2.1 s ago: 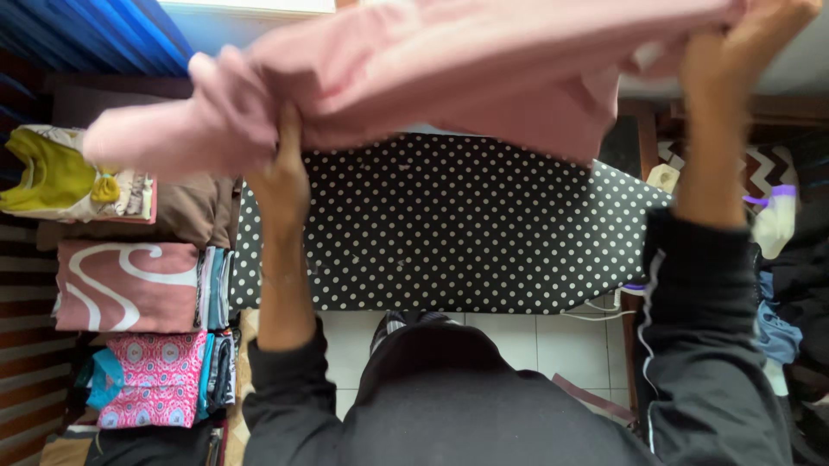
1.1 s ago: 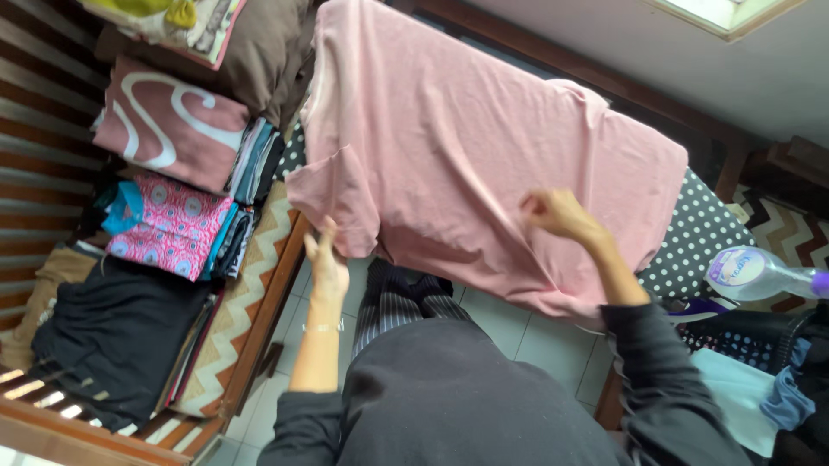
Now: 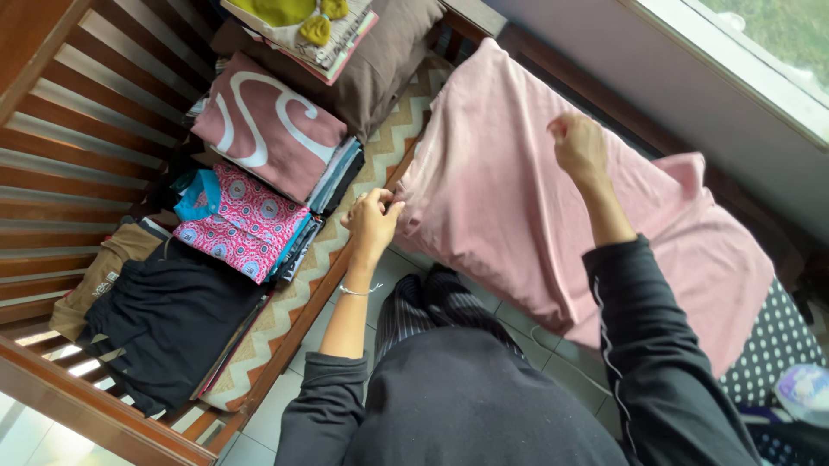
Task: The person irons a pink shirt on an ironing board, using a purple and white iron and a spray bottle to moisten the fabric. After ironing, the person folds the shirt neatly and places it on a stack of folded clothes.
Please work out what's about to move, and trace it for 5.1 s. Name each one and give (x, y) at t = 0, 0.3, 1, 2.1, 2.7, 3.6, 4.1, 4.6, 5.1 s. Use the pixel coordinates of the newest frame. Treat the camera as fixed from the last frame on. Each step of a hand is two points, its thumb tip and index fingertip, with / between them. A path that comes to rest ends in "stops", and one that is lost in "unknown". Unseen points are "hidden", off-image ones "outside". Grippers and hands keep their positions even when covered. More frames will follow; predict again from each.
plain pink shirt: (557, 227) (544, 199) (542, 200) (582, 223) (572, 236) (640, 236) (687, 235) (647, 224) (657, 241)
left hand: (401, 204)/(389, 198) (382, 173)/(376, 166) (384, 160)/(375, 189) (492, 196)/(498, 190) (652, 304)/(672, 313) (816, 281)/(817, 284) outside (807, 314)/(809, 312) outside
right hand: (558, 127)/(552, 129) (555, 90)/(558, 82) (516, 55)/(507, 42) (617, 225)/(623, 221) (702, 419)/(724, 423) (689, 397)/(720, 390) (711, 418)/(725, 427) (724, 410)/(723, 423) (760, 428)/(755, 434)

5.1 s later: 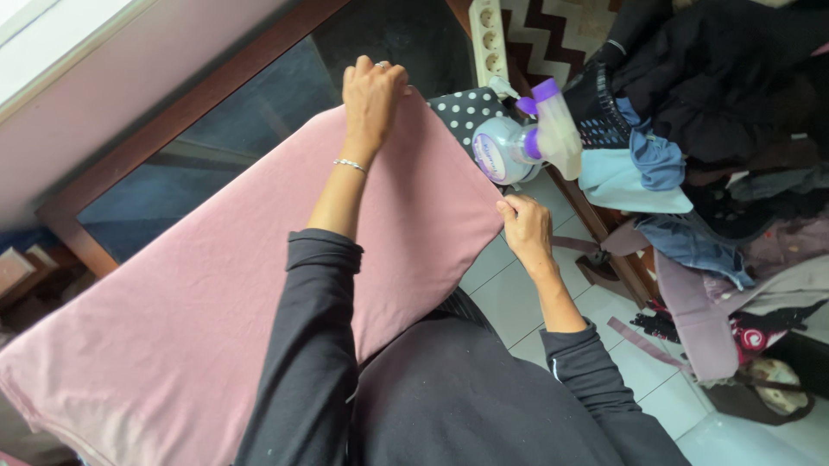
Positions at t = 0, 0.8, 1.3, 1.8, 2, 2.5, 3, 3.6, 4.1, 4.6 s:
plain pink shirt: (259, 278) (268, 265) (252, 290) (202, 298) (197, 296) (193, 306) (211, 326) (270, 265) (262, 272) (282, 269)
left hand: (407, 88)/(400, 85) (234, 378)/(190, 380) (158, 419)/(114, 436) (177, 460)/outside (177, 459)/outside (169, 461)/outside (155, 453)/(123, 444) (287, 354)/(244, 333) (406, 293)/(389, 256) (384, 334)/(376, 306)
right hand: (499, 200)/(506, 203) (296, 335)/(264, 322) (229, 393)/(196, 400) (41, 346)/(23, 353) (41, 332)/(36, 335) (26, 326)/(14, 336) (150, 382)/(122, 366) (398, 239)/(400, 209) (414, 230)/(409, 199) (461, 273)/(466, 253)

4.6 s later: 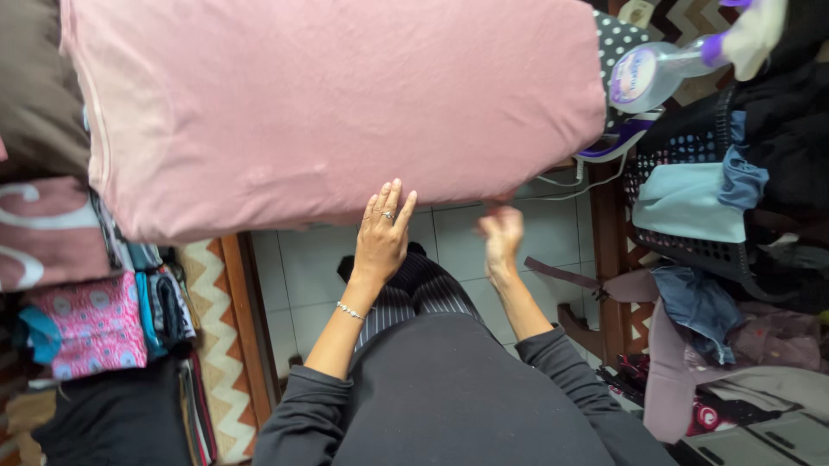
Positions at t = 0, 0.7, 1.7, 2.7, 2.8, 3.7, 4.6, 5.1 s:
plain pink shirt: (343, 104) (385, 103) (366, 139) (348, 79) (337, 79) (297, 109) (288, 107) (275, 105)
left hand: (401, 223)/(414, 191) (394, 250)/(399, 247) (254, 278)/(259, 258) (184, 203)/(160, 198) (152, 197)/(123, 195) (114, 213)/(106, 212) (73, 73)/(23, 37) (120, 188)/(103, 201)
right hand: (484, 218)/(496, 205) (431, 204)/(429, 193) (556, 210)/(552, 207) (381, 109)/(374, 101) (336, 131)/(328, 124) (288, 49)/(284, 44) (284, 37)/(302, 50) (272, 91)/(284, 63)

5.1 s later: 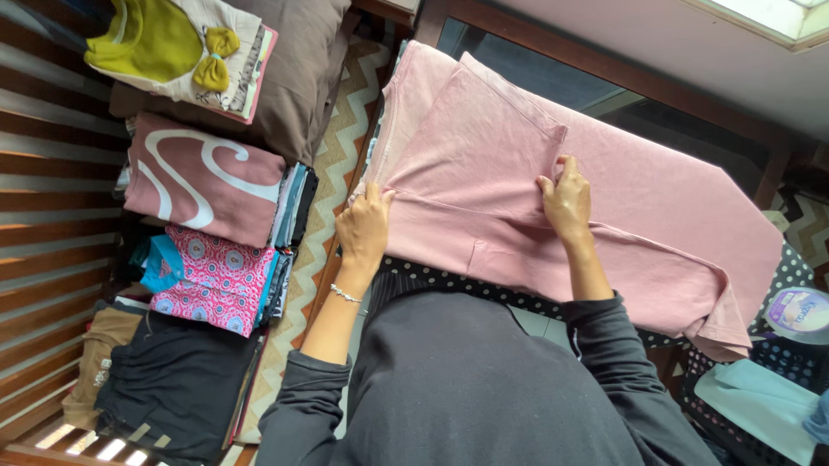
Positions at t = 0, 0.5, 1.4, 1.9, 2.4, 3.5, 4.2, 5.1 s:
plain pink shirt: (551, 194) (548, 203) (572, 221) (556, 221) (587, 228) (590, 245) (602, 242) (595, 236)
left hand: (394, 194)/(374, 196) (384, 205)/(363, 209) (451, 227)/(456, 211) (593, 320)/(614, 304) (650, 319)/(676, 294) (724, 286)/(727, 275) (657, 261)/(667, 254) (592, 284)/(568, 247)
right hand: (535, 175)/(555, 160) (483, 249)/(491, 238) (523, 286)/(530, 278) (701, 388)/(732, 390) (769, 366)/(764, 359) (752, 343)/(765, 341) (766, 363)/(781, 358) (701, 312)/(740, 290)

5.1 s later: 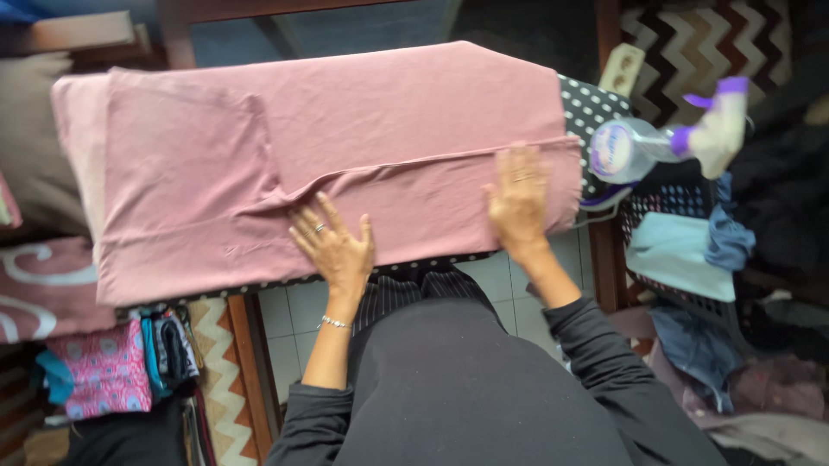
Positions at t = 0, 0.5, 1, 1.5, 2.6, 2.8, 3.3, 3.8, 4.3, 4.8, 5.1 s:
plain pink shirt: (330, 168) (319, 168) (305, 180) (300, 172) (349, 166) (348, 166) (267, 142) (286, 177) (301, 194) (321, 193) (324, 193)
left hand: (367, 213)/(315, 191) (241, 243)/(204, 224) (178, 263)/(117, 255) (223, 193)/(193, 155) (148, 82)/(164, 90) (154, 86)/(165, 86) (52, 40)/(64, 34) (92, 195)/(106, 191) (200, 177)/(188, 120) (261, 178)/(266, 135) (311, 155)/(314, 143)
right hand: (486, 188)/(502, 149) (369, 195)/(365, 165) (262, 231)/(252, 205) (244, 196)/(220, 163) (323, 89)/(334, 101) (320, 65)/(324, 67) (301, 5)/outside (334, 149)/(322, 142) (330, 161)/(315, 159) (343, 148)/(330, 153) (352, 126)/(338, 126)

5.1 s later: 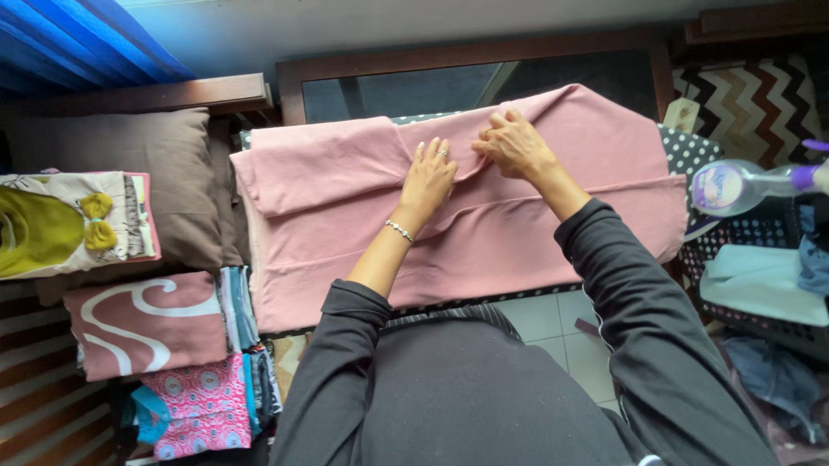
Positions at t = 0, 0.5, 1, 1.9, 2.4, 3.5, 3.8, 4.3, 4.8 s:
plain pink shirt: (460, 214) (460, 213) (458, 212) (462, 208) (452, 202) (456, 206) (454, 201) (462, 209) (477, 218)
left hand: (448, 178)/(450, 168) (438, 196)/(446, 187) (437, 186)/(442, 174) (427, 192)/(437, 188) (426, 198)/(428, 202) (530, 175)/(521, 132) (537, 209)/(538, 168) (538, 217)/(541, 195) (551, 215)/(569, 197)
right hand: (497, 150)/(482, 151) (597, 101)/(591, 101) (657, 93)/(648, 83) (685, 167)/(676, 152) (681, 174)/(670, 163) (622, 153)/(648, 125) (628, 202)/(647, 176) (689, 200)/(694, 168) (720, 190)/(711, 164)

